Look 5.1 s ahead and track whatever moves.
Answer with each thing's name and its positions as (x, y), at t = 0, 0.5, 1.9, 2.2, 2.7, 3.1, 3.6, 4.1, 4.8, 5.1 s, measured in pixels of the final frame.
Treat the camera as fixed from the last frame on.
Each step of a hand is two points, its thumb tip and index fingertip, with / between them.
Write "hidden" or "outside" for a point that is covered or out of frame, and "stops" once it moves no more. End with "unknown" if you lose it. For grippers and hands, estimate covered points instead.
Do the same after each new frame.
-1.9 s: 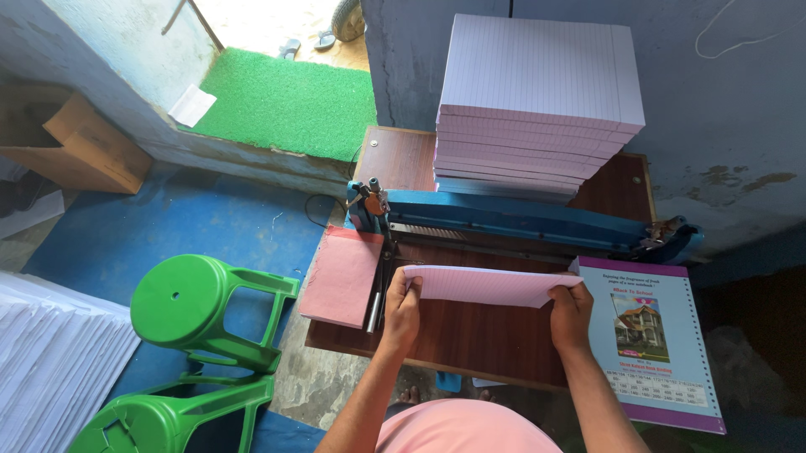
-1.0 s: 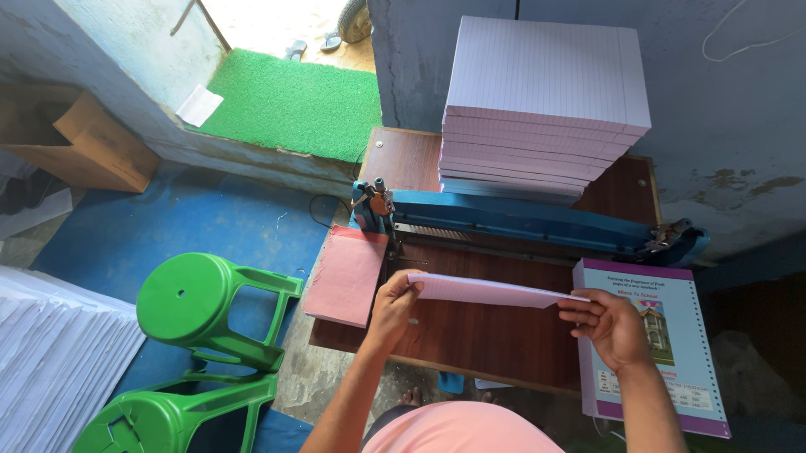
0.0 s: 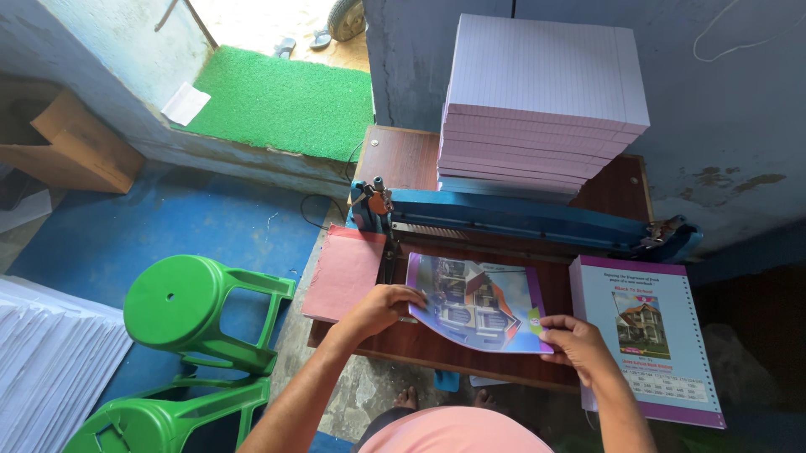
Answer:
lined sheets with purple picture cover: (476, 302) (439, 280) (491, 285) (493, 285) (490, 286) (490, 287) (488, 287) (489, 286) (497, 283) (498, 285)
left hand: (402, 316)/(424, 304) (376, 288)/(390, 283) (438, 286)/(453, 283) (439, 292)/(455, 275) (484, 331)/(484, 331) (480, 304)/(479, 310) (476, 303)/(468, 313) (473, 305)/(468, 311) (479, 307)/(477, 308) (478, 310)/(479, 308)
right hand: (544, 332)/(541, 325) (501, 309)/(500, 303) (536, 309)/(535, 303) (539, 304)/(537, 297) (543, 308)/(541, 301) (543, 307)/(541, 300) (531, 292)/(532, 295) (533, 287)/(531, 289) (543, 276)/(541, 278) (542, 274)/(541, 280)

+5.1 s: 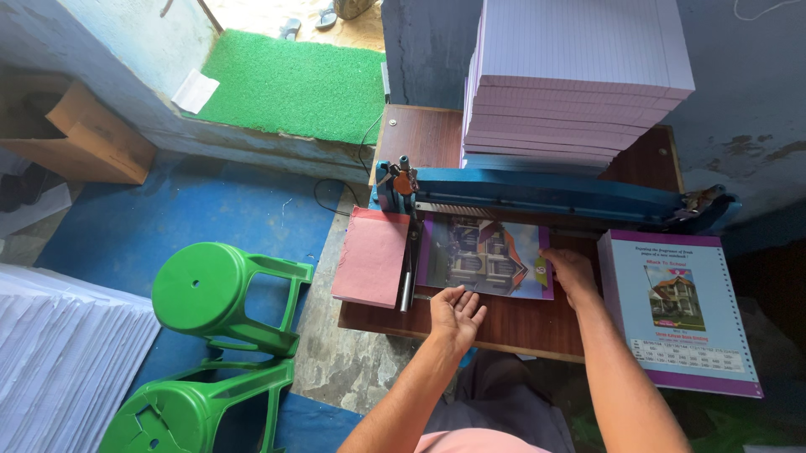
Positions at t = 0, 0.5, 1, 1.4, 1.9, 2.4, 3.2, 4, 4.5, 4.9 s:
lined sheets with purple picture cover: (485, 257) (482, 258) (481, 259) (479, 258) (473, 260) (467, 278) (471, 276) (530, 251) (625, 313) (651, 322)
left hand: (460, 287)/(464, 285) (459, 286)/(465, 283) (457, 288)/(463, 285) (457, 286)/(461, 285) (451, 288)/(456, 290) (438, 312)/(444, 316) (471, 314)/(483, 292) (488, 243)/(494, 236) (579, 299)/(572, 296) (597, 306)/(590, 299)
right hand: (537, 242)/(537, 249) (531, 252)/(536, 256) (531, 253)/(538, 256) (529, 250)/(536, 254) (539, 252)/(534, 250) (526, 293)/(520, 296) (536, 295)/(532, 294) (578, 278)/(576, 270) (673, 321)/(677, 309) (694, 334)/(704, 317)

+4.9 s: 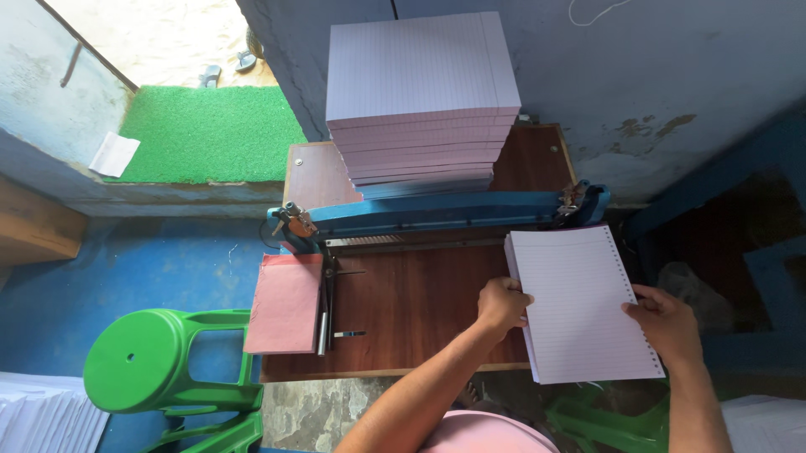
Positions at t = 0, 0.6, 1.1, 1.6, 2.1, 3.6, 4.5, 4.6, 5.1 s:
lined sheets with purple picture cover: (582, 303) (581, 299) (580, 299) (583, 301) (585, 302) (563, 309) stops
left hand: (530, 297)/(525, 292) (528, 295)/(517, 281) (528, 296)/(513, 279) (563, 294)/(525, 278) (561, 296)/(518, 300) (479, 267)/(481, 265) (450, 150)/(461, 142) (437, 125)/(451, 116) (434, 92)/(444, 98)
right hand: (623, 306)/(630, 288) (619, 302)/(623, 281) (620, 302)/(625, 284) (621, 258)/(613, 271) (639, 264)/(624, 282) (477, 111)/(481, 105) (476, 100)/(482, 98) stops

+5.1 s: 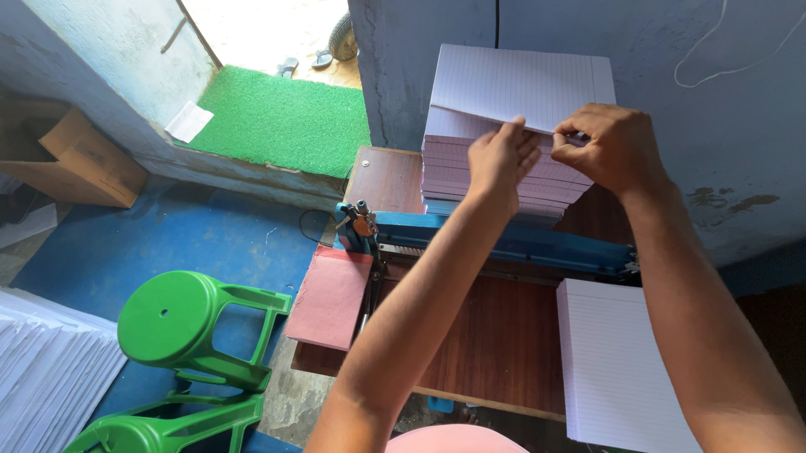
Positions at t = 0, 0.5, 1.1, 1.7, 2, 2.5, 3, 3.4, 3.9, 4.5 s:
bundle of white lined sheets: (523, 89) (520, 99) (504, 161) (452, 285) (444, 318) (450, 308) (449, 300) stops
left hand: (516, 120)/(521, 128) (502, 125)/(514, 139) (471, 206)/(479, 216) (428, 322)/(434, 333) (426, 346)/(430, 356) (432, 331)/(441, 337) (434, 317)/(443, 324) (432, 316)/(439, 323) (426, 314)/(427, 323) (419, 318)/(422, 322)
right hand: (558, 130)/(561, 130) (603, 135)/(616, 134) (583, 225)/(574, 219) (515, 337)/(508, 328) (503, 355)/(496, 348) (506, 341)/(499, 337) (505, 324)/(500, 323) (501, 323)/(495, 323) (498, 317)/(502, 310) (490, 348)/(509, 308)

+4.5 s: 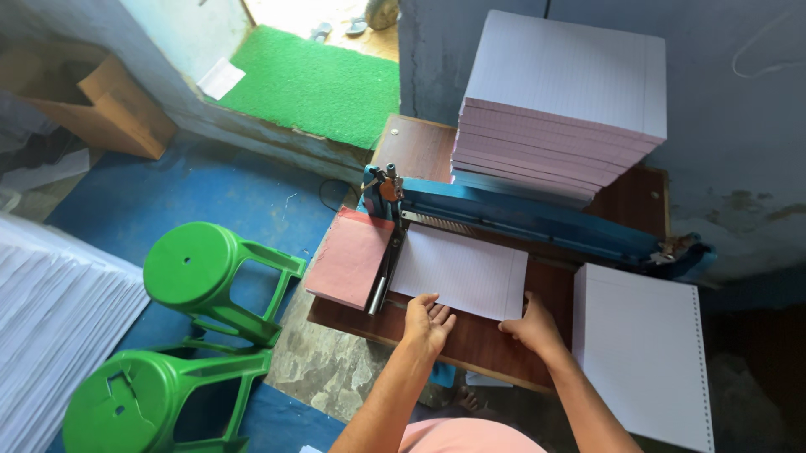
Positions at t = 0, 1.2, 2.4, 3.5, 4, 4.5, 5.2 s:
bundle of white lined sheets: (460, 273) (471, 274) (472, 274) (470, 287) (474, 284) (555, 270) (598, 332)
left hand: (434, 290)/(435, 296) (444, 300)/(452, 300) (442, 301)/(449, 301) (444, 331)/(433, 341) (472, 321)/(486, 302) (495, 275)/(511, 254) (548, 305)/(551, 299)
right hand: (501, 327)/(523, 292) (508, 322)/(532, 287) (507, 323)/(531, 285) (517, 326)/(513, 322) (529, 323)/(527, 319) (575, 294)/(573, 280) (646, 362)/(646, 354)

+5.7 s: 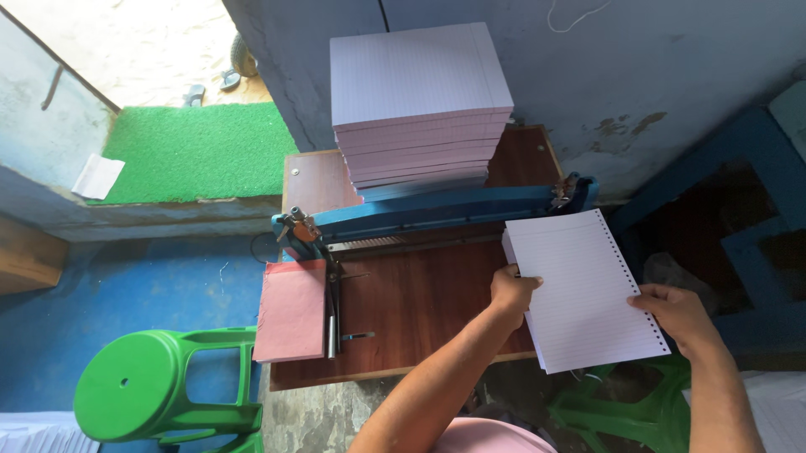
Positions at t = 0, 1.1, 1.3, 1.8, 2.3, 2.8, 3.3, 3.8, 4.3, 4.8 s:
left hand: (539, 281)/(531, 275) (533, 286)/(526, 276) (533, 287)/(532, 284) (529, 288)/(525, 282) (564, 293)/(519, 292) (562, 296)/(533, 294) (490, 214)/(466, 205) (447, 204)/(432, 198) (446, 214)/(432, 208) (444, 214)/(433, 208)
right hand: (628, 298)/(632, 292) (627, 306)/(637, 294) (625, 304)/(634, 292) (625, 290)/(640, 288) (615, 256)/(614, 262) (608, 259)/(618, 264) (544, 165)/(556, 152) (467, 114)/(468, 101) (469, 109)/(469, 104) (470, 110)/(474, 105)

